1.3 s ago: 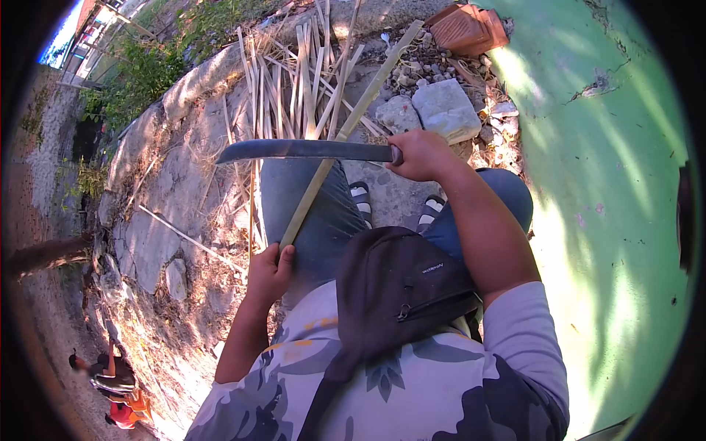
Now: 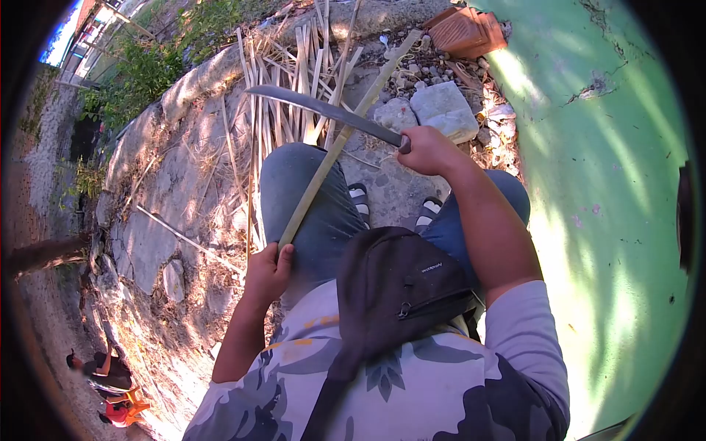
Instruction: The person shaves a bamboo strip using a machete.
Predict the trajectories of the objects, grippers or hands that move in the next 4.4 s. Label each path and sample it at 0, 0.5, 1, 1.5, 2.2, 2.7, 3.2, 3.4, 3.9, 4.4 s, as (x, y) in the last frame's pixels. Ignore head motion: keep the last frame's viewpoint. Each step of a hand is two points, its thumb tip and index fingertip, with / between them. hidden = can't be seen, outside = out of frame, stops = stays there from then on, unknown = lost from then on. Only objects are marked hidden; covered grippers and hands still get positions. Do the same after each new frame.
machete: (336, 114) (325, 137) (325, 130) (352, 88) (327, 142) (327, 122) (365, 80) (321, 143) (362, 73) (385, 55)
left hand: (290, 246)/(281, 263) (290, 246)/(281, 262) (290, 246)/(280, 263) (287, 247)/(281, 264) (276, 266)/(278, 282) (276, 261)/(279, 275) (276, 259)/(275, 274) (278, 259)/(275, 274) stops
right hand: (401, 152)/(402, 149) (399, 166)/(398, 162) (399, 166)/(399, 160) (405, 144)/(409, 139) (402, 160)/(412, 148) (410, 145)/(415, 140) (414, 138)/(417, 134) (404, 159)/(406, 154) (412, 138)/(418, 133) (415, 126)/(426, 127)

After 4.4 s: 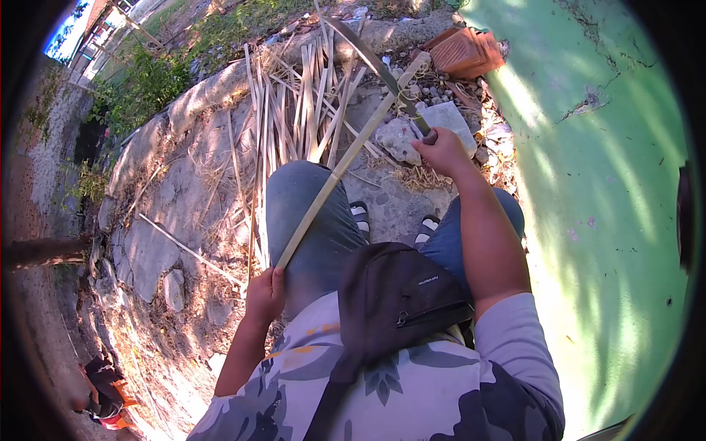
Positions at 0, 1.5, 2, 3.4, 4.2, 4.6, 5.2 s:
machete: (387, 78) (320, 178) (320, 179) (314, 178) (314, 184) (315, 193) (344, 104)
long green-yellow bamboo strip: (346, 161) (348, 153) (348, 152) (344, 151) (344, 150) (343, 150) (331, 151)
right hand: (414, 146)/(424, 147) (387, 186)/(400, 172) (391, 183)/(396, 172) (387, 186)/(394, 174) (387, 187)/(393, 175) (387, 189)/(391, 177) (392, 164)/(402, 157)

